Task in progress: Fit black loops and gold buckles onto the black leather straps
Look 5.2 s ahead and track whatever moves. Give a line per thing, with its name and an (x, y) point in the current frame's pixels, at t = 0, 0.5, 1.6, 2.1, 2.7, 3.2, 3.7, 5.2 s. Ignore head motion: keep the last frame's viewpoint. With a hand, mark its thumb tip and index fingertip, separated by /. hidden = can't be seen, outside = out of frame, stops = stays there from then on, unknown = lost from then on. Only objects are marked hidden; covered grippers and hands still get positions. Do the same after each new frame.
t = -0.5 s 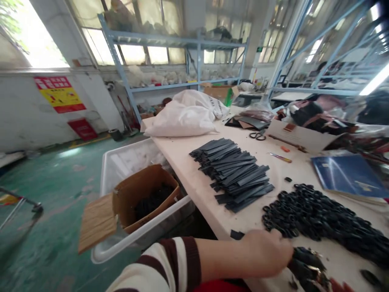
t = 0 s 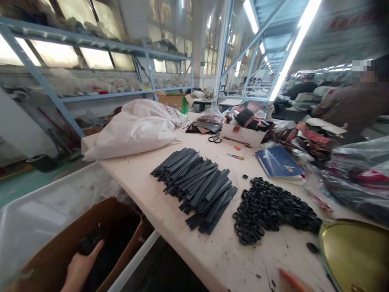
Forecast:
small black loop: hidden hidden (314, 271) outside outside outside hidden hidden

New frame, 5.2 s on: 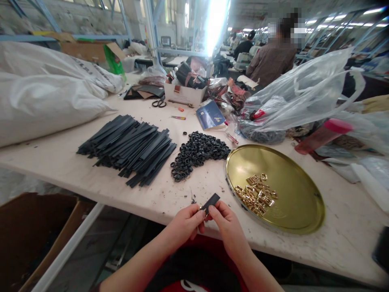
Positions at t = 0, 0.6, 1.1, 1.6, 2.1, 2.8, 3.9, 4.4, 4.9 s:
black leather strap: (207, 207) (206, 217) (207, 222) (197, 213) (181, 191) (176, 190) (182, 187) (196, 206) (195, 209)
gold buckle: (205, 212) (202, 218) (202, 223) (193, 210) (177, 194) hidden hidden hidden (197, 209)
small black loop: hidden hidden hidden hidden hidden (191, 171) (193, 179) (202, 204) (204, 205)
left hand: (209, 210)/(207, 219) (206, 220)/(203, 233) (207, 225)/(201, 239) (198, 216)/(192, 230) (186, 194)/(186, 194) (181, 187)/(182, 193) (183, 189)/(185, 194) (195, 209)/(193, 219) (196, 213)/(202, 204)
right hand: (209, 206)/(207, 212) (206, 218)/(204, 216) (204, 230)/(204, 222) (201, 214)/(201, 216) (193, 174)/(192, 178) (192, 173)/(191, 175) (194, 179)/(192, 182) (203, 205)/(199, 200) (205, 204)/(201, 200)

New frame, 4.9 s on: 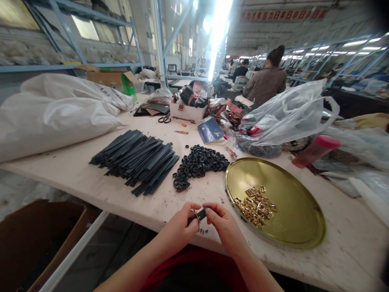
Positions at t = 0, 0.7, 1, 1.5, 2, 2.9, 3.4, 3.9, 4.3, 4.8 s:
black leather strap: (196, 217) (199, 223) (203, 229) (205, 232) (202, 239) (206, 233) (199, 219) (192, 205) (194, 199) (187, 208)
gold buckle: (198, 217) (203, 225) (216, 221) hidden hidden hidden hidden hidden hidden hidden
left hand: (197, 220)/(203, 212) (200, 223)/(195, 223) (208, 232)/(206, 232) (206, 234)/(206, 233) (203, 249)/(202, 257) (204, 239)/(201, 254) (202, 228)/(198, 244) (199, 219)/(195, 234) (198, 208)/(194, 221) (166, 172)/(165, 171)
right hand: (205, 211)/(202, 208) (206, 223)/(203, 227) (210, 222)/(213, 230) (210, 221)/(210, 228) (209, 236)/(209, 238) (209, 235)/(207, 239) (207, 224)/(205, 229) (203, 214)/(201, 217) (203, 206)/(201, 209) (207, 201)/(206, 204)

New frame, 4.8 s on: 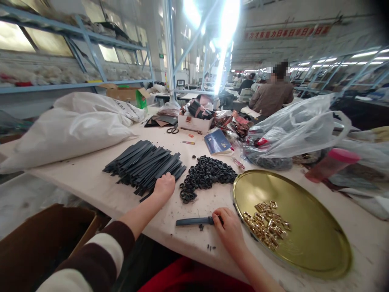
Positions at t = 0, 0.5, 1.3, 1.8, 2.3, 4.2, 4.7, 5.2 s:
black leather strap: hidden (179, 175) (196, 215) (195, 231) (190, 246) (213, 228) (215, 231) (217, 223)
gold buckle: hidden hidden hidden hidden hidden hidden (249, 212) (227, 227)
small black loop: hidden hidden hidden hidden (216, 200) (210, 231) hidden hidden
left hand: (174, 182)/(172, 181) (172, 183)/(176, 180) (195, 211)/(198, 208) (186, 214)/(182, 218) (196, 224)/(190, 226) unknown
right hand: (215, 215)/(214, 217) (227, 172)/(230, 166) (213, 191)/(213, 187) (213, 263)/(220, 269) (218, 202)/(216, 203) (223, 228)/(225, 213) (251, 213)/(254, 218) (223, 224)/(224, 226)

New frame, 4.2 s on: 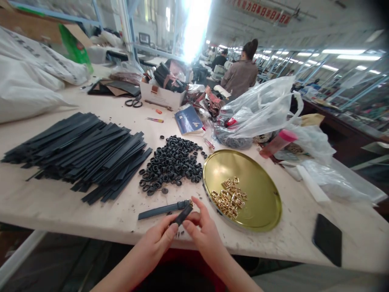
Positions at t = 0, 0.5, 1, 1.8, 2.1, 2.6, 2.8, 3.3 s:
black leather strap: (181, 218) (182, 222) (185, 214) (179, 216) (178, 229) (184, 235) (183, 235) (177, 232)
gold buckle: hidden (216, 193) (195, 216) (188, 224) (190, 216) (179, 237) (178, 239) (173, 231)
right hand: (190, 217)/(193, 200) (217, 194)/(220, 198) (190, 215)/(192, 215) (186, 227)/(188, 218) (193, 216)/(193, 212) (186, 232)/(184, 239) (185, 232)/(183, 239) (178, 233)/(179, 235)

